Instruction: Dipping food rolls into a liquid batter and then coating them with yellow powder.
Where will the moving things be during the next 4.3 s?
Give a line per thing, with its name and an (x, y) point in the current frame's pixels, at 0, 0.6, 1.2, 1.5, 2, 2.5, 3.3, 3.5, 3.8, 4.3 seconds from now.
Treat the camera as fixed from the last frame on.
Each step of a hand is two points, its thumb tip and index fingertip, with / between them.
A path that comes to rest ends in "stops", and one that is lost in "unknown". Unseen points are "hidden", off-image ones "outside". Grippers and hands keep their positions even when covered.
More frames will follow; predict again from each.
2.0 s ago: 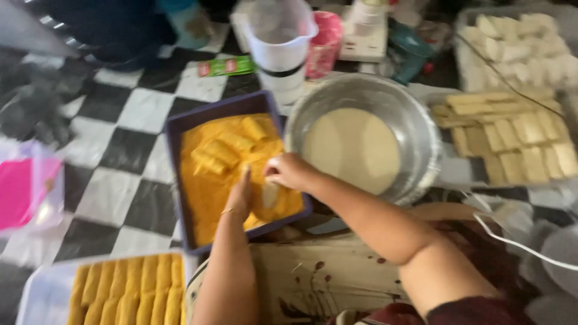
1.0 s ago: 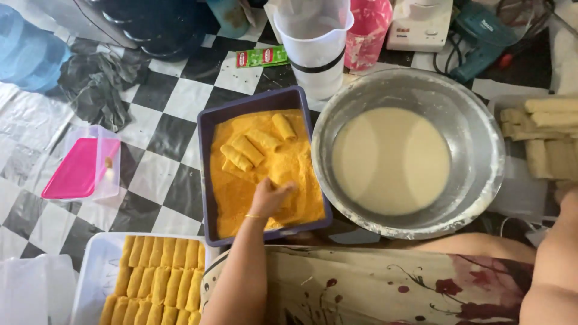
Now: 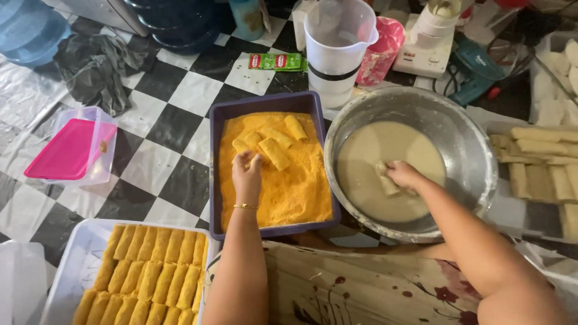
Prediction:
food roll: (387, 179) (404, 157) (308, 188) (289, 183) (290, 187) (297, 179) (251, 145) (257, 148) (263, 151) (263, 151)
food roll: hidden hidden hidden hidden hidden (555, 159) (380, 166) (381, 165) (401, 149) (322, 186)
left hand: (263, 156)/(254, 154) (302, 182)/(296, 171) (284, 162)/(288, 172) (301, 195)/(290, 182) (273, 174)/(273, 182) (304, 192)/(291, 183) (266, 151)/(241, 146) (274, 155)/(254, 146) (306, 188)/(291, 179) (284, 158)/(290, 189)
right hand: (384, 169)/(383, 165) (389, 158)/(392, 148) (314, 181)/(312, 172) (411, 131)/(410, 127) (515, 175)/(530, 172) (546, 162)/(548, 164) (369, 160)/(368, 163) (377, 158)/(371, 158) (394, 153)/(390, 142) (326, 174)/(320, 165)

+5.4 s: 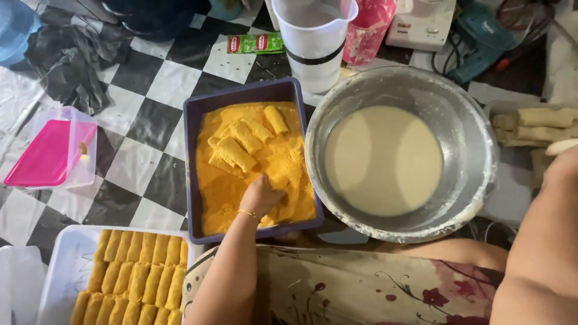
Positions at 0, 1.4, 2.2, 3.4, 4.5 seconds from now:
food roll: (274, 191) (272, 140) stops
food roll: (562, 146) (403, 158) (269, 186) (271, 189) (257, 140)
food roll: hidden hidden hidden (442, 132) (416, 168)
left hand: (282, 194)/(269, 189) (266, 195)/(245, 180) (275, 200)/(260, 190) (284, 197)/(270, 188) (281, 194)/(269, 181)
right hand: outside/(571, 125) (393, 155)/(405, 150) (349, 131)/(346, 121) (442, 132)/(448, 128) (402, 171)/(414, 162)

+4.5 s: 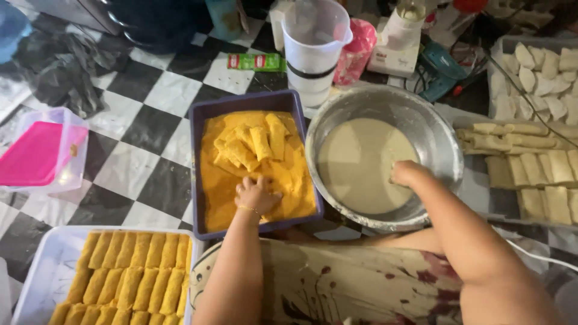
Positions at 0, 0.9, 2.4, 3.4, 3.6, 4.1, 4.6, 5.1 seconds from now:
food roll: (396, 173) (260, 179) (226, 165) (232, 181) stops
food roll: hidden hidden (371, 167) (301, 183) (296, 191) (279, 185) (284, 182) (268, 183)
food roll: hidden hidden hidden hidden hidden hidden (505, 151) (377, 162)
left hand: (281, 196)/(268, 184) (271, 190)/(253, 178) (236, 173)/(224, 173) (272, 195)/(266, 188) (287, 175)/(281, 177) (268, 179)/(264, 187) (292, 192)/(278, 187) (280, 195)/(266, 186)
right hand: (385, 174)/(394, 168) (421, 119)/(420, 116) (370, 168)/(370, 164) (308, 188)/(302, 177) (302, 171)/(302, 167) (485, 156)/(490, 154) (502, 159)/(503, 155) (376, 160)/(378, 155)

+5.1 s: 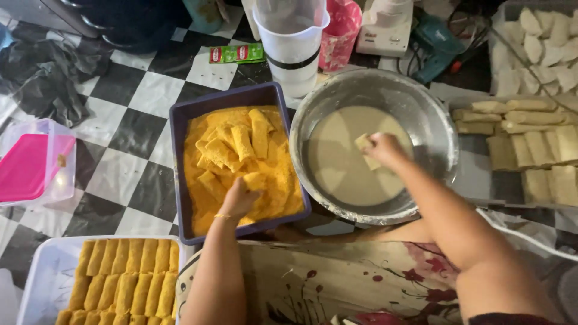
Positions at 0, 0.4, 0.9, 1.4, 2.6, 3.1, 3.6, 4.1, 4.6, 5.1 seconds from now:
food roll: (254, 182) (213, 167) (226, 174) (226, 174) (226, 174) (226, 174) (226, 174) (226, 174) hidden hidden
food roll: (368, 152) (353, 159) (378, 160) (280, 185) (260, 184) (271, 190) (284, 188) (215, 174) (217, 183) (217, 183)
food roll: hidden hidden hidden hidden hidden (489, 123) (368, 139) (371, 137) (357, 140) (356, 138)
left hand: (266, 194)/(253, 185) (225, 170)/(192, 165) (278, 197)/(265, 178) (267, 160)/(273, 170) (271, 200)/(252, 189) (267, 172)/(262, 171) (281, 208)/(280, 187) (225, 168)/(202, 164) (283, 186)/(281, 176) (283, 186)/(277, 168)
right hand: (367, 150)/(371, 144) (357, 148)/(353, 149) (377, 167)/(384, 155) (284, 174)/(283, 167) unknown

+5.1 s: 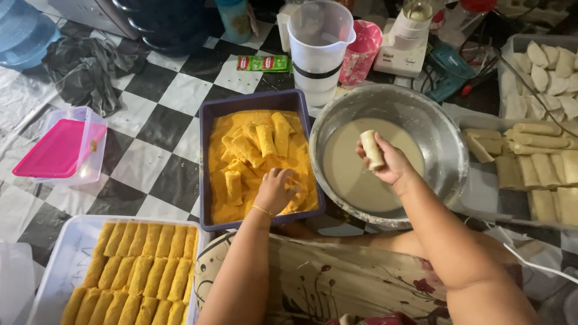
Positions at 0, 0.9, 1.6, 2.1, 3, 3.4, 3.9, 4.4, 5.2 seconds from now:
food roll: (372, 150) (299, 183) (289, 185) (286, 178) (226, 150) stops
food roll: hidden hidden hidden (511, 127) (394, 133) (363, 138) (290, 178) (295, 181) (247, 164)
left hand: (298, 191)/(293, 173) (299, 190)/(294, 189) (273, 168)/(276, 172) (293, 188)/(284, 189) (269, 155)/(261, 145) (293, 190)/(284, 175) (299, 190)/(287, 177) (282, 161)/(280, 162) (260, 171)/(253, 166)
right hand: (376, 131)/(365, 137) (318, 149)/(317, 145) (475, 161)/(479, 161) (509, 127)/(513, 122) (381, 134)/(386, 123) (369, 146)/(358, 130) (350, 129)/(351, 124) (484, 157)/(486, 150) (407, 138)/(412, 128)

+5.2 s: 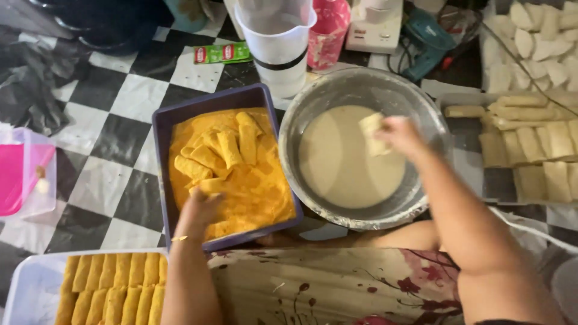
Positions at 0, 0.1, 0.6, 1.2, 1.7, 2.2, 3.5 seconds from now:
food roll: (211, 187) (184, 190) (178, 189) (178, 189) (178, 189) (178, 189) hidden
food roll: (374, 135) (354, 145) (334, 140) (276, 185) (244, 191) (223, 158) (223, 158)
left hand: (225, 194)/(218, 188) (200, 192)/(191, 191) (217, 179)/(202, 170) (260, 203)/(253, 193) (257, 199)/(240, 195) (254, 180)/(254, 177) (206, 171)/(189, 165)
right hand: (379, 135)/(384, 124) (356, 152)/(362, 142) (332, 143)/(332, 132) (294, 182)/(284, 170) (359, 115)/(357, 110) (466, 132)/(477, 120) (362, 150)/(365, 140)

